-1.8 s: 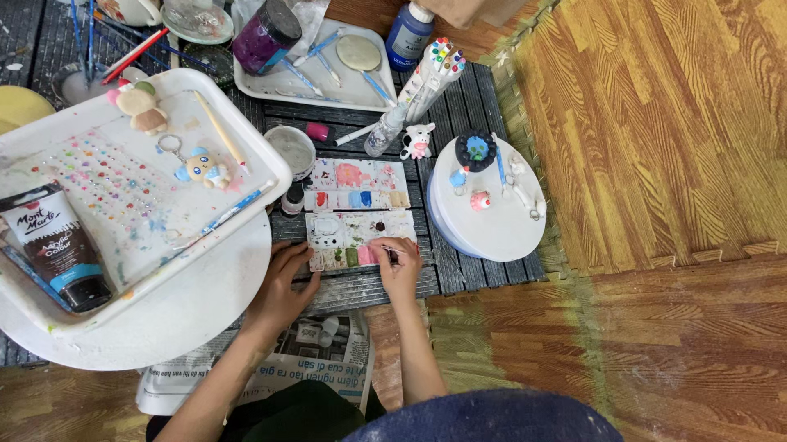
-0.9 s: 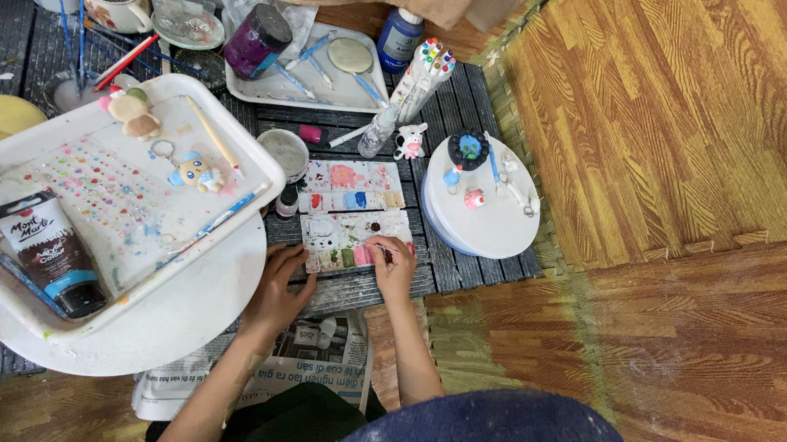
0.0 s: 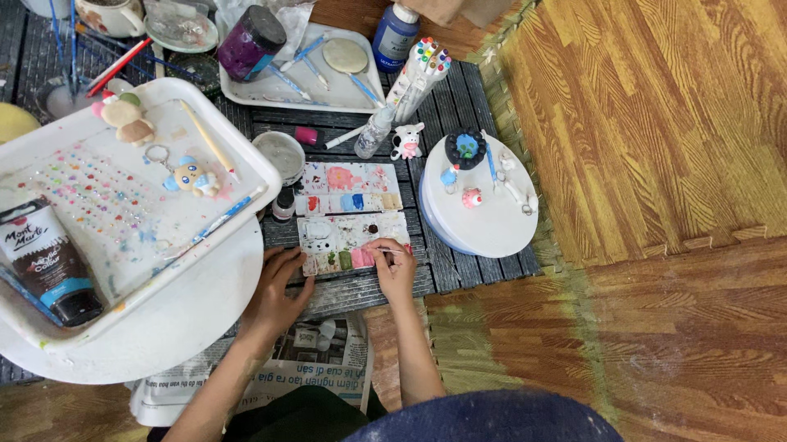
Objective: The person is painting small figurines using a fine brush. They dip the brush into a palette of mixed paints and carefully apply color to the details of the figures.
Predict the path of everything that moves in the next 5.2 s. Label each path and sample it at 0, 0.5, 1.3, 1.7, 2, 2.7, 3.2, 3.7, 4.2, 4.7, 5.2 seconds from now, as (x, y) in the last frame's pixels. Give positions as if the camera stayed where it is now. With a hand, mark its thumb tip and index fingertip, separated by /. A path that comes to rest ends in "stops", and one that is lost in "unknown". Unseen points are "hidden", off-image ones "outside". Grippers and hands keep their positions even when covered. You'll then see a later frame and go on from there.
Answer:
white-handled fine brush: (386, 250) (385, 249) (419, 256) (425, 236) (426, 240) (429, 257) (417, 248) (391, 246) (389, 249) (350, 249) (347, 252)
left hand: (310, 279)/(302, 256) (311, 279)/(302, 255) (317, 288)/(313, 264) (396, 224)/(395, 209) (382, 190)/(382, 184) (367, 217)/(373, 205) (319, 276)/(306, 240) stops
right hand: (372, 247)/(370, 245) (371, 245)/(369, 243) (403, 246)/(405, 247) (411, 227)/(415, 227) (415, 234)/(418, 232) (416, 251)/(422, 249) (404, 244)/(407, 240) (378, 242)/(382, 239) (378, 246)/(383, 243) (336, 248)/(341, 242) (332, 251)/(335, 246)

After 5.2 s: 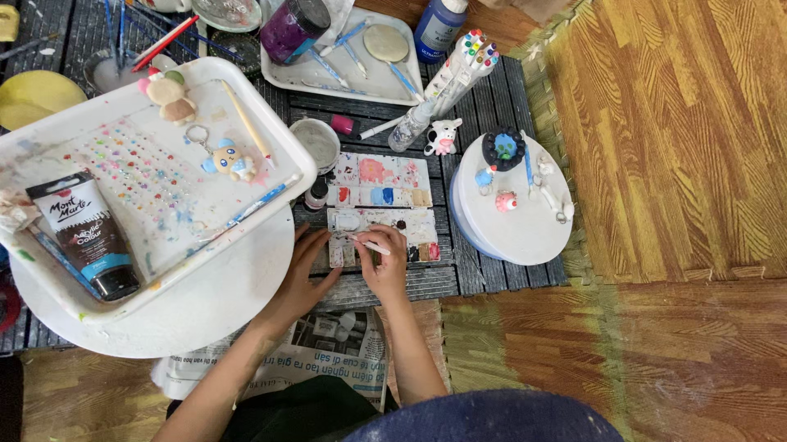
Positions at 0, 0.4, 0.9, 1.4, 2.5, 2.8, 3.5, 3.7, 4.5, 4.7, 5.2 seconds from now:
white-handled fine brush: (373, 246) (371, 251) (373, 247) (373, 252) (376, 247) (377, 249) (371, 251) (351, 266) (389, 234) (383, 218) (390, 195)
right hand: (358, 243)/(361, 238) (355, 244)/(358, 242) (355, 244)/(360, 241) (358, 245)/(360, 241) (366, 240)/(371, 240) (364, 241)/(371, 240) (356, 241)/(365, 244) (340, 252)/(344, 255) (377, 227)/(384, 227) (367, 215)/(375, 216) (374, 196)/(381, 189)

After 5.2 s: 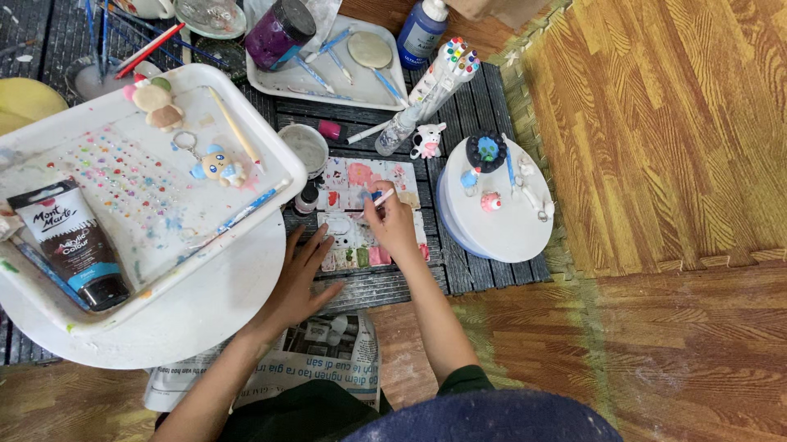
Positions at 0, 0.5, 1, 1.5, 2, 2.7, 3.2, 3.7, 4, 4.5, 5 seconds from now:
white-handled fine brush: (381, 199) (369, 206) (400, 208) (371, 229) (382, 225) (382, 228) (381, 222) (386, 214) (384, 218) (382, 216) (399, 207)
right hand: (366, 200)/(373, 192) (357, 204)/(367, 203) (385, 204)/(390, 202) (359, 223)/(360, 220) (371, 223)/(370, 217) (367, 224)/(364, 219) (370, 222)/(365, 215) (372, 214)/(368, 212) (371, 218)/(366, 217) (369, 217)/(361, 216) (386, 206)/(381, 203)

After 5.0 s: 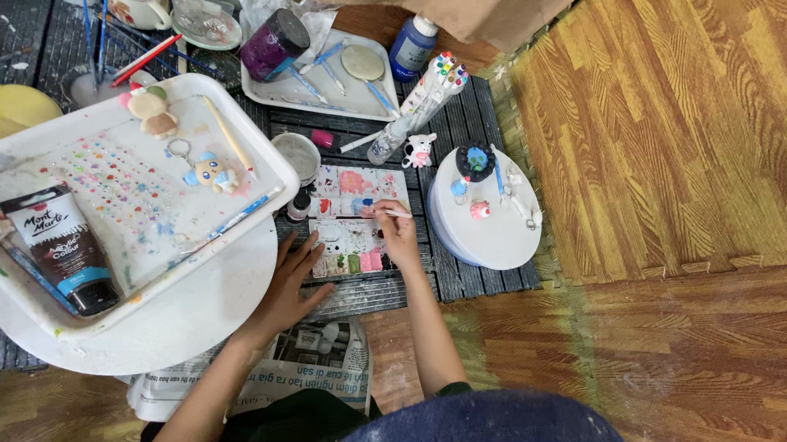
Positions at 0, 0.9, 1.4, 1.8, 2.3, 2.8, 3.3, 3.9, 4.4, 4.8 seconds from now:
white-handled fine brush: (392, 212) (372, 206) (373, 218) (370, 229) (369, 223) (369, 221) (362, 218) (394, 204) (349, 206) (332, 203)
right hand: (379, 211)/(374, 209) (363, 217)/(361, 207) (361, 223)/(359, 218) (362, 231)/(357, 227) (359, 227)/(356, 224) (360, 221)/(357, 216) (352, 221)/(349, 216) (376, 207)/(376, 204) (341, 213)/(354, 209) (347, 209)/(353, 207)

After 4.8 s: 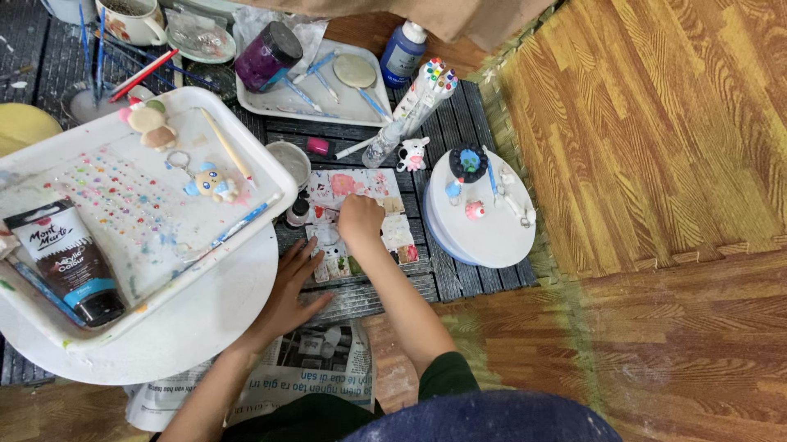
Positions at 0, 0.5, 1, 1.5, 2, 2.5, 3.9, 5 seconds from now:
white-handled fine brush: (330, 209) (344, 208) (372, 203) (353, 192) (368, 194) (369, 192) (340, 213) (350, 206)
right hand: (344, 214)/(350, 212) (338, 216)/(346, 215) (355, 212)/(359, 207) (342, 201)/(351, 196) (352, 203)/(356, 197) (353, 200)/(357, 198) (346, 222)/(338, 213) (346, 211)/(346, 206)

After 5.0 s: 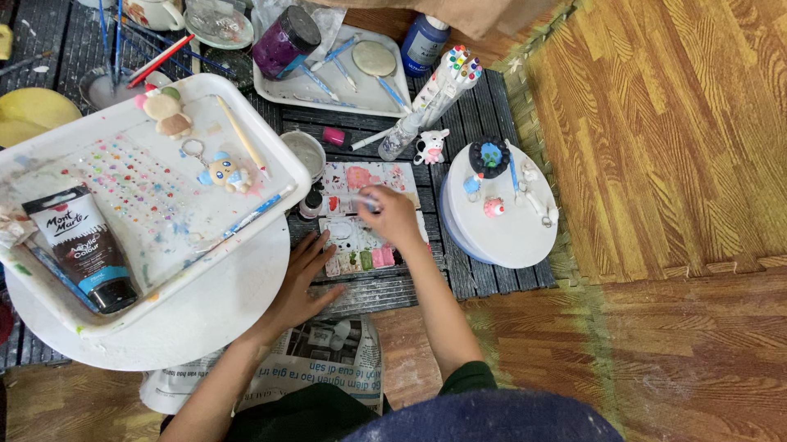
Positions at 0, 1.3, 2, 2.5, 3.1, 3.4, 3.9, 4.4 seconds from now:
white-handled fine brush: (363, 200) (448, 256) (417, 217) (421, 213) (425, 209) (437, 171) (430, 167) (448, 250)
left hand: (342, 289)/(335, 248) (328, 287)/(328, 272) (327, 285)/(326, 268) stops
right hand: (359, 205)/(359, 200) (429, 254)/(431, 249) (402, 219)/(412, 217) (403, 218)/(415, 217) (409, 212)/(419, 210) (421, 171)/(432, 172) (414, 169)/(425, 169) (432, 243)/(434, 241)

